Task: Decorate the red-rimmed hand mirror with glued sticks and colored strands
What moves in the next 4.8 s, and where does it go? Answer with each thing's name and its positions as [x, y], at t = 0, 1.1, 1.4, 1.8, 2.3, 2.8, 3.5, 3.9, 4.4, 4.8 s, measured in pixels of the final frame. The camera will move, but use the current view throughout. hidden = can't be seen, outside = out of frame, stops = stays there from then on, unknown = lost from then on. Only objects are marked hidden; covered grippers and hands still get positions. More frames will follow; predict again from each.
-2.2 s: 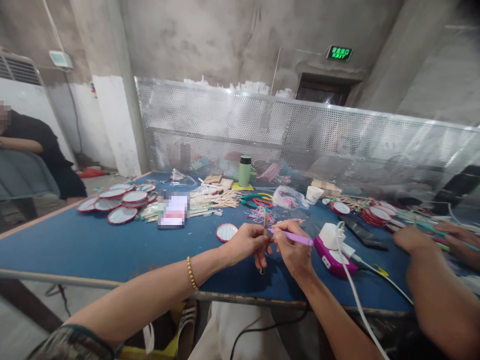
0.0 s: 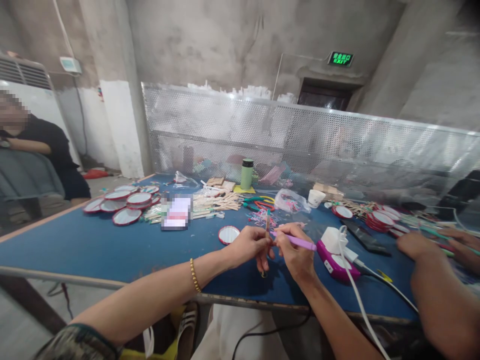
purple marker pen: [295, 241] [294, 241] [294, 241] [294, 241] [293, 241] [293, 241] [294, 241] [298, 238] [303, 246] [299, 245]

